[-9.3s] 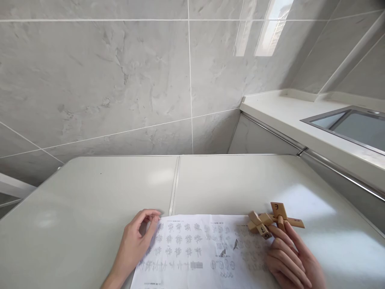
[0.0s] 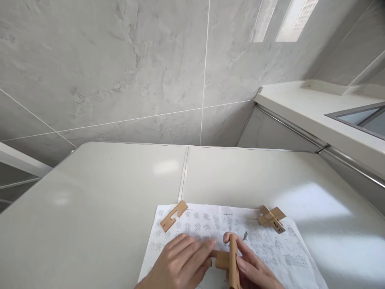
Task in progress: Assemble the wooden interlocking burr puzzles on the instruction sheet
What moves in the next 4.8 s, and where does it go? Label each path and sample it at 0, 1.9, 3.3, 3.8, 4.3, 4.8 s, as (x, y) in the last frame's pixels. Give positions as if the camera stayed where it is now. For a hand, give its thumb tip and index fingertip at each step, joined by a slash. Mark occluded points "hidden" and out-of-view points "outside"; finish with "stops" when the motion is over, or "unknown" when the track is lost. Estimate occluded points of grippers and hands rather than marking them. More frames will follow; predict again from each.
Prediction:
flat wooden notched piece marked 3: (221, 259) (221, 266) (204, 244) stops
flat wooden oval-slot piece marked 2: hidden (234, 271) (218, 272) (217, 273) (214, 273) (207, 265)
left hand: (205, 255)/(218, 244) (205, 257)/(219, 253) (199, 243)/(195, 254) (198, 242)/(197, 244) (208, 260)/(208, 249) (204, 265)/(213, 234)

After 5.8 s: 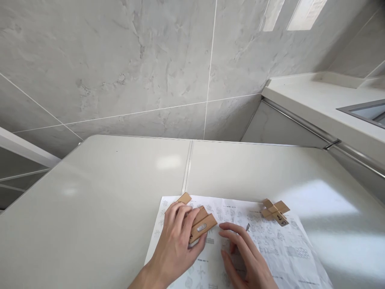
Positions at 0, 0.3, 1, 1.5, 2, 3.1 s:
flat wooden C-notched piece: (182, 200) (182, 199) (177, 196) (173, 193) (175, 190) hidden
flat wooden notched piece marked 3: (198, 217) (193, 211) (185, 201) (180, 199) stops
flat wooden oval-slot piece marked 2: (202, 228) (197, 222) (189, 211) (185, 206) (186, 205) (185, 208)
left hand: (200, 229)/(203, 212) (196, 223)/(196, 205) (187, 217)/(186, 194) (183, 215)/(180, 192) (183, 213)/(180, 190) (188, 215)/(180, 190)
right hand: (227, 248)/(219, 237) (227, 248)/(219, 238) (227, 247)/(220, 237) (227, 246)/(220, 236) (228, 245)/(219, 235) (281, 209)/(276, 221)

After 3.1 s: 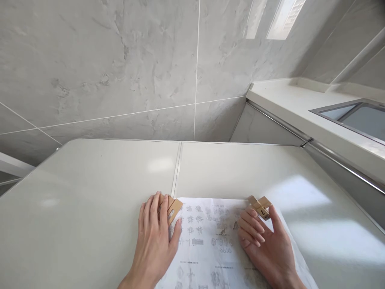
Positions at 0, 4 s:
pale wooden block with wide notch: (260, 207) (184, 232)
left hand: (178, 219)/(168, 195) (172, 240)/(193, 234)
right hand: (265, 206)/(261, 218) (210, 265)/(202, 258)

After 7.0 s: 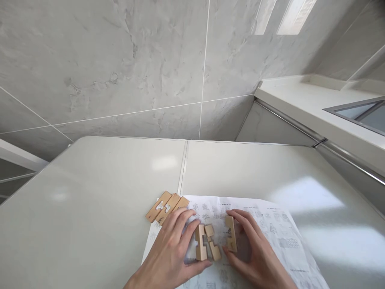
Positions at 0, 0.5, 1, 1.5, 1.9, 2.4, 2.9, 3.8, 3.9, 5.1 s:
pale wooden block with wide notch: (201, 242) (198, 238) (202, 244) (202, 250) (201, 252) (197, 251) (175, 266) (143, 266) stops
pale wooden block with narrow neck: (212, 242) (212, 242) (213, 242) (211, 247) (210, 248) (208, 250) (184, 261) (152, 257) stops
pale wooden notched block: (232, 234) (223, 242) (220, 242) (219, 245) (217, 245) (214, 245) (192, 254) (159, 247) stops
left hand: (206, 261)/(203, 226) (199, 258)/(200, 218) (207, 268)/(208, 227) (211, 268)/(217, 223) (210, 263)/(216, 227) (210, 256)/(217, 231) (187, 269)/(191, 236) (140, 213)/(134, 205) (139, 194)/(134, 190) (146, 183)/(145, 188)
right hand: (232, 243)/(226, 215) (225, 255)/(218, 225) (219, 257)/(216, 219) (219, 255)/(211, 224) (223, 258)/(212, 223) (229, 266)/(212, 227) (228, 262)/(214, 228) (226, 252)/(212, 232) (226, 252)/(212, 233) (223, 248)/(211, 244)

